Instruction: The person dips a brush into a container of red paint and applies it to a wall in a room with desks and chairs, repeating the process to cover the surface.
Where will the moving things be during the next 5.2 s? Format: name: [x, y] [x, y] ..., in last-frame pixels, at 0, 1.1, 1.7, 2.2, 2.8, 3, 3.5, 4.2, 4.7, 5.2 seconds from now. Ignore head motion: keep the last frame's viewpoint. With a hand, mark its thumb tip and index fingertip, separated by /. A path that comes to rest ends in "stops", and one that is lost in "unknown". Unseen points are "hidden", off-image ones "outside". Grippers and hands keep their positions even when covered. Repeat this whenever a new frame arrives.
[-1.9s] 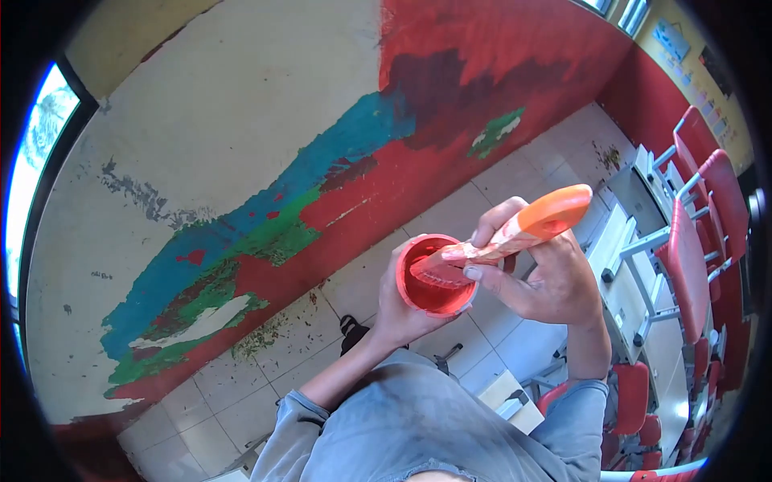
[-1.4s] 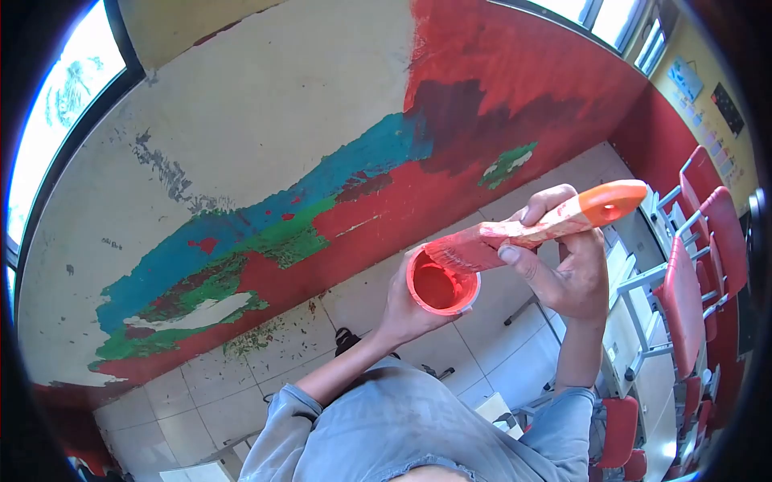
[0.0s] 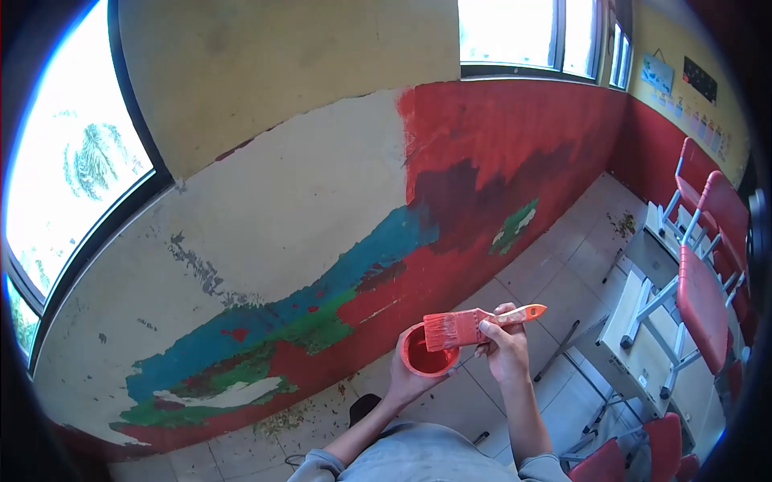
paintbrush with orange handle: [480, 324] [390, 214] [419, 129] [421, 121] [422, 118] [420, 117] [418, 121] [424, 119] [422, 138] [424, 125]
plastic cup of red paint: [429, 351] [337, 215] [350, 212] [346, 220] [347, 224] [350, 215] [351, 216] [356, 217] [354, 223] [356, 224]
left hand: [454, 373]/[424, 326] [355, 232]/[342, 201] [365, 230]/[348, 202] [363, 236]/[346, 211] [363, 237]/[351, 216] [367, 228]/[352, 205] [366, 231]/[353, 207] [372, 234]/[360, 207] [369, 240]/[359, 213] [370, 244]/[355, 212]
right hand: [487, 322]/[498, 310] [403, 220]/[406, 209] [423, 141]/[431, 135] [425, 132]/[432, 129] [426, 128]/[432, 126] [423, 126]/[431, 125] [421, 131]/[427, 128] [427, 128]/[434, 126] [422, 144]/[428, 143] [425, 133]/[430, 130]

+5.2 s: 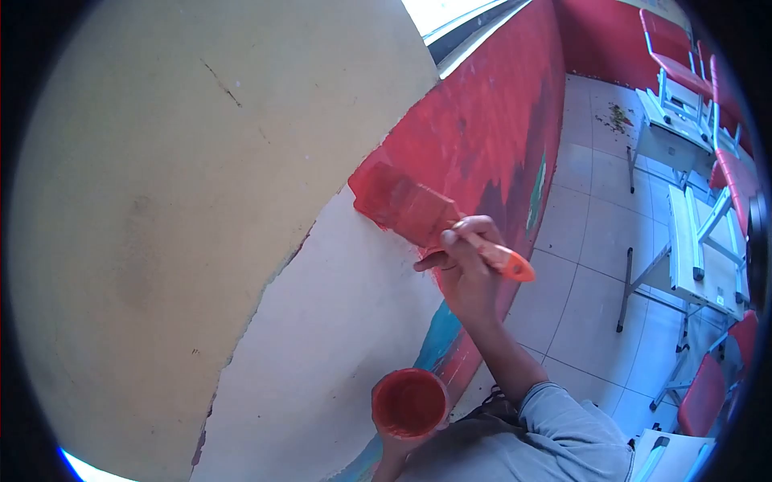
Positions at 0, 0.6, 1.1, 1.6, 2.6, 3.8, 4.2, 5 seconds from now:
paintbrush with orange handle: [440, 223] [443, 244] [460, 229] [477, 239] [478, 279] [492, 307] [483, 276] [498, 279]
plastic cup of red paint: [409, 404] [409, 413] [406, 412] [403, 404] [396, 408] stops
left hand: [444, 425]/[397, 382] [441, 435]/[396, 390] [438, 437]/[394, 390] [436, 424]/[393, 381] [427, 429]/[385, 387] stops
right hand: [451, 239]/[458, 231] [459, 258]/[461, 248] [476, 239]/[472, 226] [484, 248]/[482, 237] [482, 286]/[479, 275] [486, 314]/[482, 308] [476, 273]/[473, 264] [485, 290]/[481, 286]

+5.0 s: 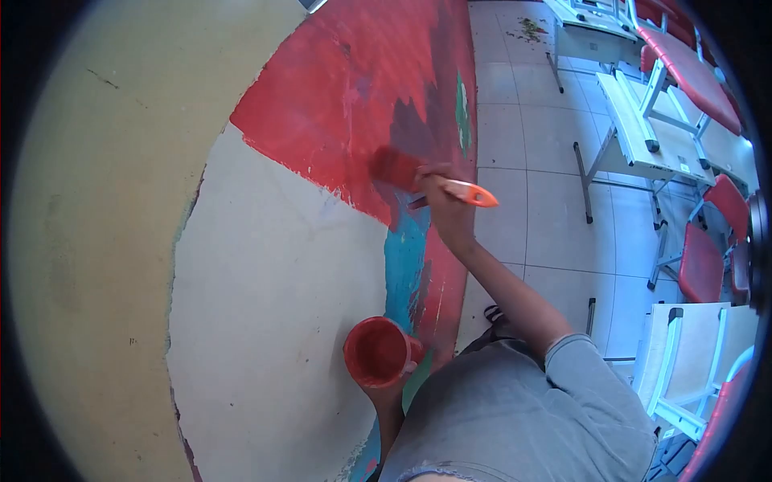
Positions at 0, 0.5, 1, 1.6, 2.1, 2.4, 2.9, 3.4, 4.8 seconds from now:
paintbrush with orange handle: [431, 180] [433, 214] [400, 174] [415, 215] [418, 218] [405, 215] [413, 203] [415, 205] [392, 137]
right hand: [421, 194]/[416, 192] [435, 211]/[431, 207] [401, 182]/[394, 179] [407, 226]/[404, 226] [406, 231]/[403, 230] [396, 222]/[395, 225] [396, 210]/[396, 214] [402, 215]/[397, 217] [391, 136]/[389, 132]

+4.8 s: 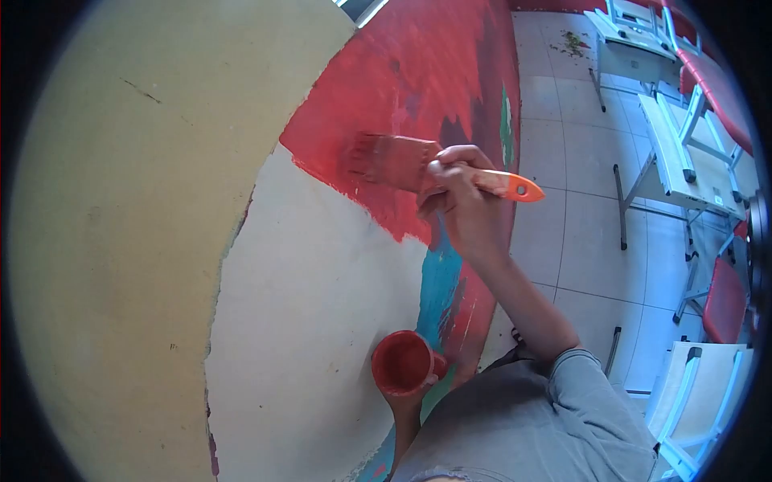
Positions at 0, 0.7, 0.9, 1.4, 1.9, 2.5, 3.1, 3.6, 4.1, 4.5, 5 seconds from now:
paintbrush with orange handle: [440, 170] [437, 183] [462, 224] [401, 122] [399, 150] [402, 161] [410, 145] [390, 156] [399, 200] [388, 196] [368, 216]
plastic cup of red paint: hidden [409, 364] [404, 371] [404, 378] [400, 382] [401, 383] [407, 380] [411, 373] [411, 376] [406, 382] [402, 387]
right hand: [440, 169]/[438, 165] [427, 187]/[428, 184] [450, 215]/[446, 221] [386, 114]/[383, 100] [414, 151]/[418, 133] [403, 157]/[408, 139] [408, 133]/[411, 119] [393, 157]/[394, 144] [394, 189]/[395, 177] [383, 195]/[387, 182] [374, 212]/[374, 199]

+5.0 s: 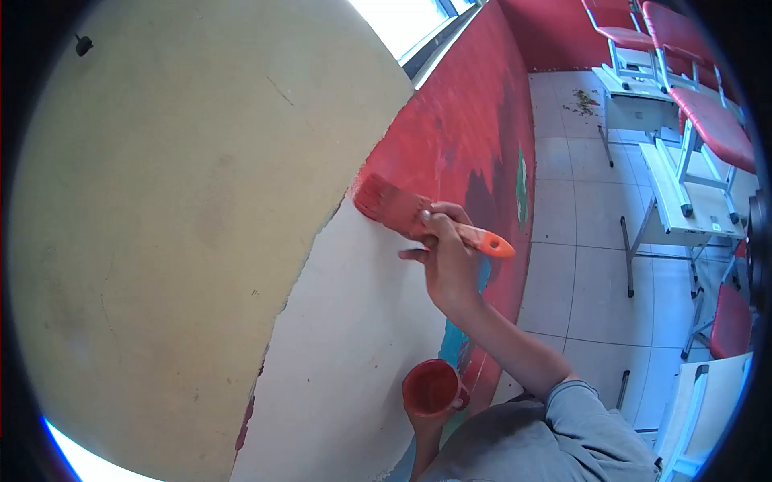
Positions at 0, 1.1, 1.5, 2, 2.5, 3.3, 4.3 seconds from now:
paintbrush with orange handle: [431, 218] [459, 237] [469, 262] [466, 253] [485, 278] [480, 285] [490, 274]
plastic cup of red paint: [432, 388] [430, 391] [433, 389] [430, 397] [429, 400] [446, 405] [437, 386]
left hand: [463, 398]/[425, 370] [463, 401]/[425, 372] [466, 402]/[427, 371] [464, 408]/[425, 378] [460, 416]/[421, 383] [474, 424]/[437, 384] [468, 403]/[431, 367]
right hand: [435, 215]/[436, 207] [456, 225]/[453, 219] [466, 256]/[464, 251] [464, 244]/[463, 237] [479, 267]/[478, 263] [470, 278]/[468, 275] [488, 273]/[486, 267]

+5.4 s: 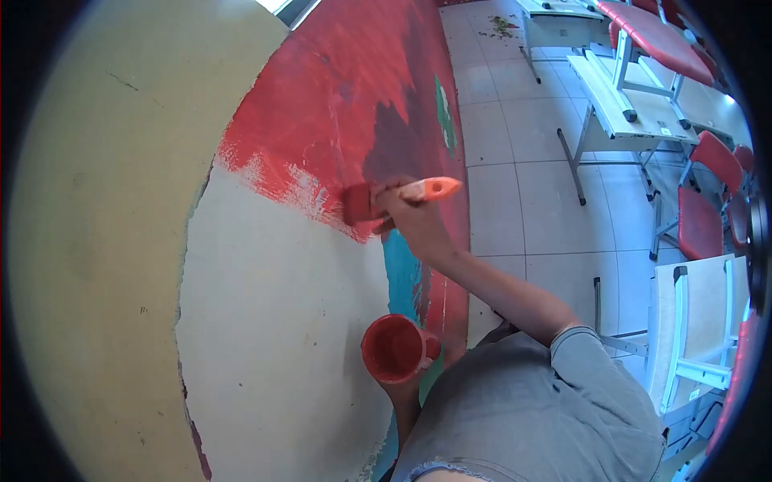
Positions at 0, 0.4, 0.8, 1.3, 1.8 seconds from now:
paintbrush with orange handle: [398, 196] [431, 230] [343, 151] [377, 210] [527, 286]
plastic cup of red paint: [394, 349] [385, 353] [391, 351] [396, 350] [399, 374]
left hand: [434, 360]/[382, 329] [427, 360]/[373, 331] [430, 361]/[377, 331] [433, 360]/[381, 331] [437, 381]/[384, 357]
right hand: [390, 194]/[385, 194] [418, 224]/[415, 227] [334, 154]/[329, 154] [380, 211]/[375, 210] [520, 284]/[523, 279]

